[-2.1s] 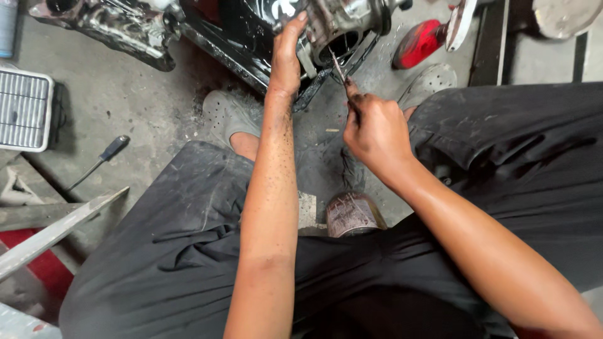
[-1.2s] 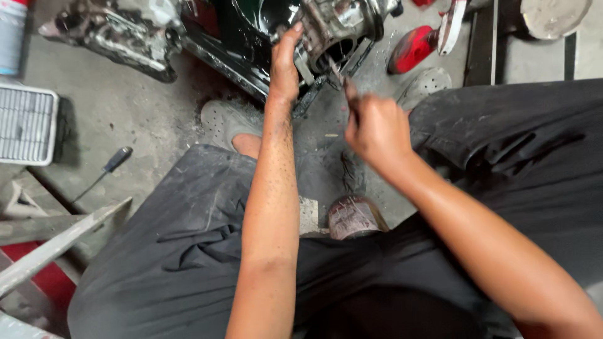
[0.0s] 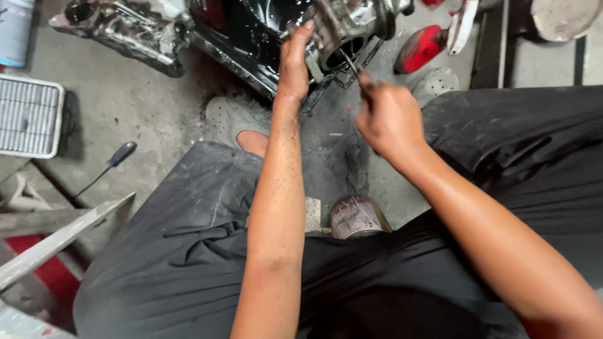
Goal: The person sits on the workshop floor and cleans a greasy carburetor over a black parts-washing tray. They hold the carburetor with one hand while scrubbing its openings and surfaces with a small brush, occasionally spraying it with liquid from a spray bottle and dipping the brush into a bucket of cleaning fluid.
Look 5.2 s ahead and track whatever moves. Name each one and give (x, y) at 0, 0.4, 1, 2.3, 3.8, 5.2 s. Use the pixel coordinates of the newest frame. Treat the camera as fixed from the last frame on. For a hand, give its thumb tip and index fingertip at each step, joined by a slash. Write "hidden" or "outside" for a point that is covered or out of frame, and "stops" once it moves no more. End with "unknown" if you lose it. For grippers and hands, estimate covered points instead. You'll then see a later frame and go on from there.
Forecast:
greasy metal carburetor: (352, 23) (355, 21) (351, 22) (334, 21) (344, 18) (345, 23)
small cleaning brush: (359, 76) (343, 77) (342, 82) (354, 80) (347, 83) (351, 84)
left hand: (306, 25)/(323, 25) (306, 24)/(324, 24) (301, 25)/(321, 25) (284, 29)/(299, 29) (294, 25)/(315, 19) (292, 29)/(312, 24)
right hand: (360, 106)/(357, 98) (357, 99)/(353, 93) (359, 109)/(350, 88) (357, 130)/(353, 85) (367, 119)/(355, 85) (365, 126)/(354, 88)

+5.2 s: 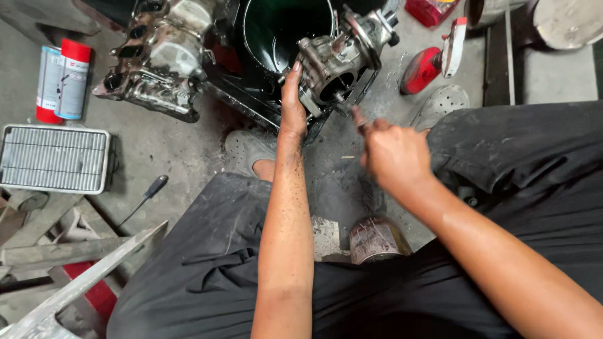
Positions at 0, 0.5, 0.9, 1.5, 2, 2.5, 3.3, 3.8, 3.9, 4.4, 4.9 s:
greasy metal carburetor: (344, 56) (344, 54) (345, 58) (347, 55) (351, 57) (350, 56) (363, 89) (366, 77) (371, 73) (364, 61) (366, 65)
small cleaning brush: (352, 112) (345, 106) (358, 105) (359, 106) (363, 114) (361, 116) (360, 128) (377, 129) (371, 129) (364, 135) (363, 133)
left hand: (295, 67)/(314, 59) (295, 66)/(314, 57) (296, 67)/(311, 58) (299, 68)/(319, 63) (302, 67)/(321, 67) (304, 69)/(321, 66) (305, 116)/(310, 108) (315, 99)/(325, 99) (315, 97)/(327, 97) (315, 85)/(325, 78) (315, 85)/(327, 81)
right hand: (369, 151)/(356, 115) (363, 130)/(350, 104) (366, 133)/(351, 103) (371, 142)/(351, 101) (373, 146)/(353, 103) (370, 154)/(356, 107) (379, 165)/(365, 144) (377, 145)/(371, 135) (377, 145)/(369, 133) (369, 144)/(367, 133) (381, 150)/(370, 139)

